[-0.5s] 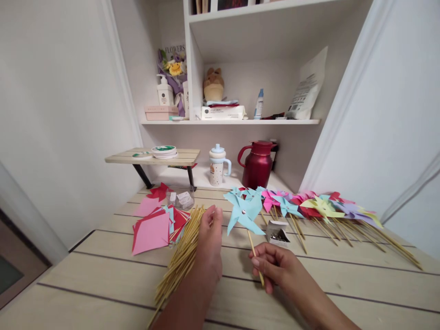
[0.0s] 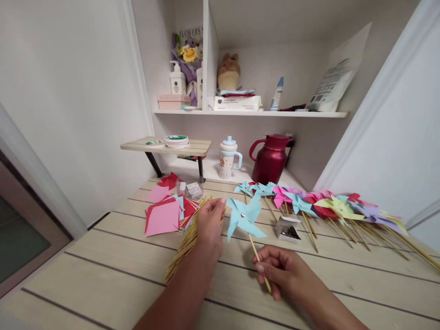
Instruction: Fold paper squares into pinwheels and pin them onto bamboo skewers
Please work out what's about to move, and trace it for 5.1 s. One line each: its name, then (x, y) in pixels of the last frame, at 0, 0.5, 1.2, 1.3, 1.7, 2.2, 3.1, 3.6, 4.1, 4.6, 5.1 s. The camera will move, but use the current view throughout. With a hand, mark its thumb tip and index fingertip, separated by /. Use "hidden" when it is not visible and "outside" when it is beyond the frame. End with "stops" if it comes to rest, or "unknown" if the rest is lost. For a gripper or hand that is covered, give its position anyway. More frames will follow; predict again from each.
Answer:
light blue paper pinwheel on a bamboo skewer: (243, 218) (244, 217) (239, 222) (239, 221) (263, 201) (265, 202) (246, 199) (252, 193) (251, 194) (249, 197) (277, 182)
left hand: (226, 198)/(223, 203) (227, 200)/(223, 205) (226, 198)/(222, 200) (226, 197)/(222, 199) (223, 198)/(229, 202) (271, 226)/(275, 247) (261, 223)/(258, 229) (260, 218)/(262, 228) (259, 219)/(260, 227) (261, 222)/(261, 228) (266, 226)/(268, 234)
right hand: (251, 263)/(256, 269) (253, 262)/(257, 269) (253, 269)/(257, 276) (253, 268)/(257, 275) (264, 241)/(264, 246) (267, 239)/(268, 251) (267, 238)/(259, 247) (263, 253)/(261, 240) (259, 245)/(260, 247) (258, 246)/(265, 252) (286, 225)/(289, 233)

